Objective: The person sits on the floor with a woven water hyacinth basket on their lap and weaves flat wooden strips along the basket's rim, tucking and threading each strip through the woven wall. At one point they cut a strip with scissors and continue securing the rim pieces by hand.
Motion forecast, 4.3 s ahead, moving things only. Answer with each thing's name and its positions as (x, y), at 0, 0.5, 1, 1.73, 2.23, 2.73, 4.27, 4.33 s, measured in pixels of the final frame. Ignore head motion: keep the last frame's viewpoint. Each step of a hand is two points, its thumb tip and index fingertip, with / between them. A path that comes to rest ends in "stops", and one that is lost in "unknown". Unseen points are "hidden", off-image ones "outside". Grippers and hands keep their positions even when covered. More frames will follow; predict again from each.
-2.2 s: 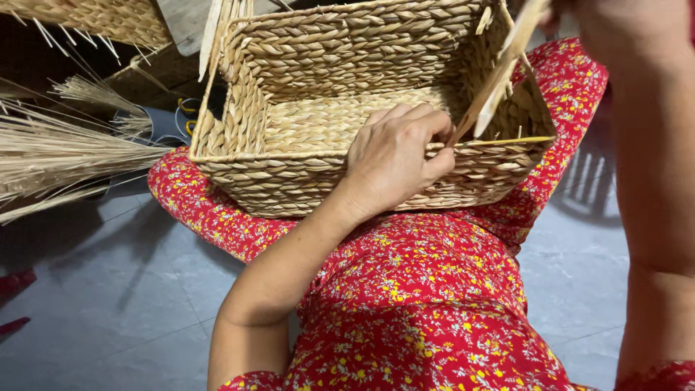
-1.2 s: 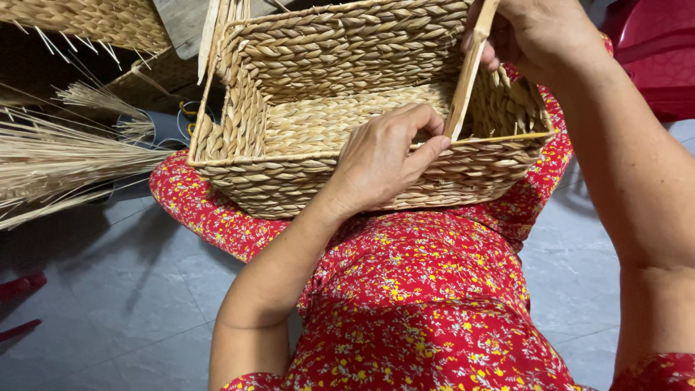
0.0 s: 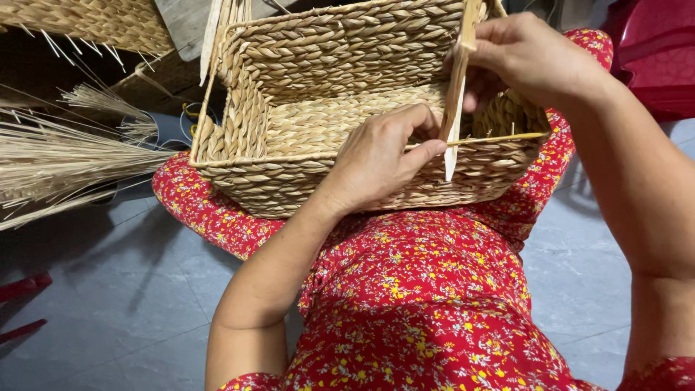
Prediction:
flat pale weaving strip: (462, 65) (444, 79) (516, 254) (496, 59) hidden hidden (501, 265) (556, 246)
left hand: (448, 145)/(433, 132) (445, 129)/(435, 131) (448, 125)/(434, 129) (442, 146)/(441, 133) (458, 147)/(442, 138) (454, 151)/(441, 128) (460, 129)/(442, 130) (459, 130)/(442, 127)
right hand: (461, 47)/(457, 66) (473, 174)/(469, 170) (471, 184)/(471, 167) outside/(569, 16) unknown

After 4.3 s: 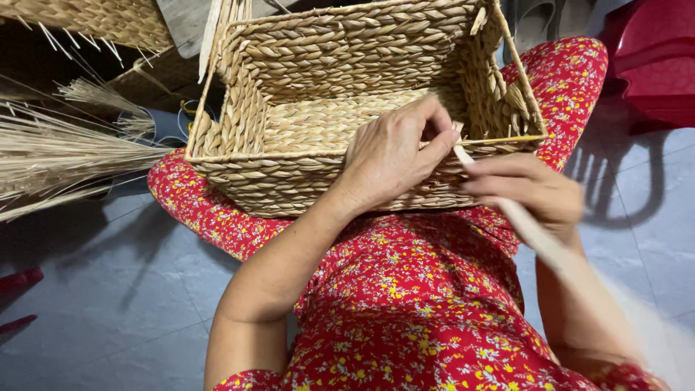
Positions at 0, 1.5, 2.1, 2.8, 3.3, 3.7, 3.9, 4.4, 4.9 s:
flat pale weaving strip: (548, 250) (519, 65) (485, 75) (489, 177) (540, 251) (553, 227) (551, 220) (530, 129) (514, 58)
left hand: (455, 132)/(438, 129) (467, 152)/(450, 140) (458, 147)/(444, 136) (455, 131)/(441, 134) (464, 126)/(446, 131) (456, 150)/(458, 136) (450, 145)/(465, 133) (465, 144)/(453, 139) (467, 153)/(455, 137)
right hand: (492, 200)/(485, 185) outside/(534, 15) (486, 40)/(474, 66) (521, 221)/(522, 217) (489, 173)/(488, 161) (525, 211)/(521, 209) (521, 182)/(495, 180) unknown

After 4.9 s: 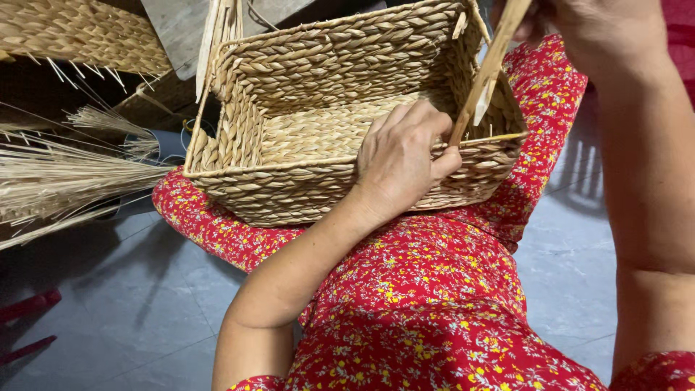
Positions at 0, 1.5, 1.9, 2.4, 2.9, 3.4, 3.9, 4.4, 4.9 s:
flat pale weaving strip: (494, 56) (480, 263) (563, 174) (438, 55) (509, 54) (494, 54) (477, 70) (474, 69) (464, 79)
left hand: (455, 152)/(442, 136) (459, 128)/(441, 133) (456, 152)/(460, 137) (454, 142)/(437, 139) (467, 137)/(466, 132) (474, 151)/(457, 138) (471, 151)/(452, 132) (463, 139)/(448, 134) (460, 134)/(448, 135)
right hand: outside/(515, 4) (480, 209)/(471, 190) (579, 183)/(559, 178) (450, 12)/(440, 21) outside outside/(495, 26) (493, 29)/(478, 45) (485, 28)/(474, 46) (514, 108)/(517, 80)

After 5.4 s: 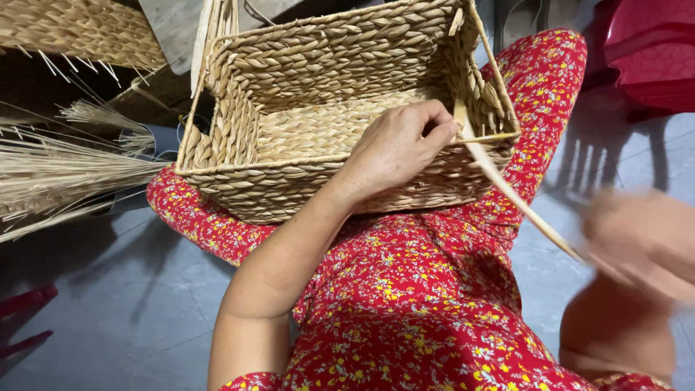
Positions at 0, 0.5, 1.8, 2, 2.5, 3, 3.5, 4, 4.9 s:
flat pale weaving strip: (510, 195) (578, 216) (507, 83) (497, 65) (480, 96) (494, 182) (568, 246) (598, 180) (509, 51)
left hand: (453, 124)/(440, 131) (453, 124)/(444, 122) (468, 146)/(451, 136) (467, 154)/(452, 137) (469, 143)/(454, 132) (469, 132)/(450, 132) (472, 131)/(452, 131) (456, 148)/(474, 136) (480, 143)/(465, 135)
right hand: (574, 243)/(578, 231) (512, 188)/(506, 171) unknown

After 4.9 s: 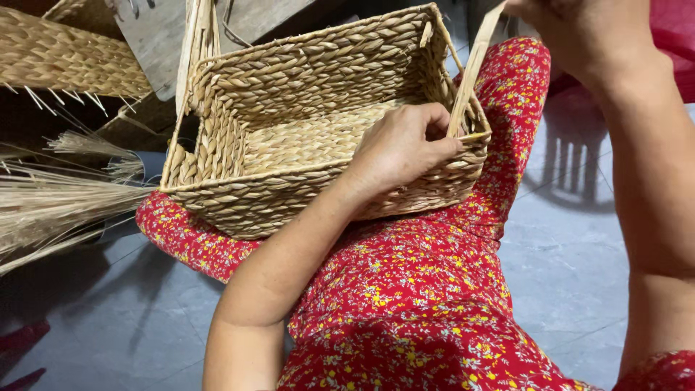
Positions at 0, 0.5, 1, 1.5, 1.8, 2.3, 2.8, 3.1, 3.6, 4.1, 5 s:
flat pale weaving strip: (478, 54) (469, 72) (469, 93) (455, 111) (510, 180) (566, 177) (566, 250) (465, 66) (489, 76) (483, 83) (476, 102)
left hand: (457, 144)/(444, 137) (463, 151)/(441, 134) (452, 139)/(438, 137) (441, 131)/(433, 135) (441, 128)/(432, 133) (449, 126)/(435, 135) (454, 152)/(459, 139) (465, 147)/(446, 133) (465, 148)/(447, 138) (461, 153)/(439, 140) (466, 137)/(455, 129)
right hand: (515, 2)/(521, 1) (469, 21)/(464, 40) (473, 75)/(468, 85) (498, 154)/(482, 140) (557, 193)/(564, 190) (502, 163)/(503, 157) (528, 218)/(526, 208) (472, 16)/(475, 31) (502, 31)/(489, 33) (492, 50)/(476, 46) (468, 98)/(453, 90)

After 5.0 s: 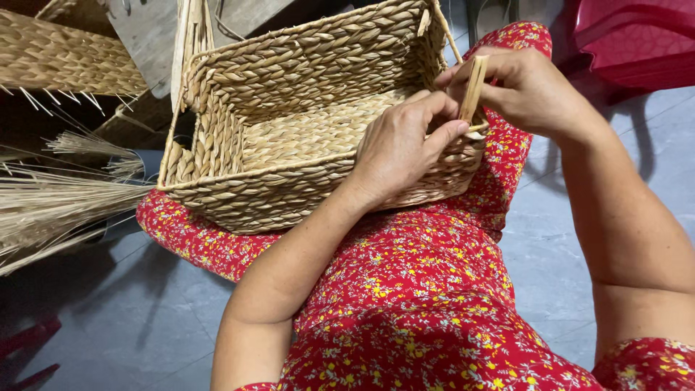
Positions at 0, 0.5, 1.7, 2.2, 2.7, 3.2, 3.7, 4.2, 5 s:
flat pale weaving strip: (474, 89) (464, 96) (496, 59) (503, 69) (489, 71) (483, 108) (547, 162) (574, 154) (532, 62)
left hand: (463, 125)/(452, 117) (459, 120)/(443, 122) (463, 142)/(459, 122) (464, 137)/(451, 128) (463, 142)/(451, 121) (483, 134)/(463, 119) (469, 122)/(449, 123) (461, 142)/(466, 117) (470, 139)/(460, 129)
right hand: (465, 85)/(450, 77) (498, 155)/(504, 146) outside (515, 27)/(497, 36) (492, 34)/(478, 43) (487, 97)/(476, 75) (565, 165)/(582, 154) (652, 157)/(615, 166) outside/(583, 6)

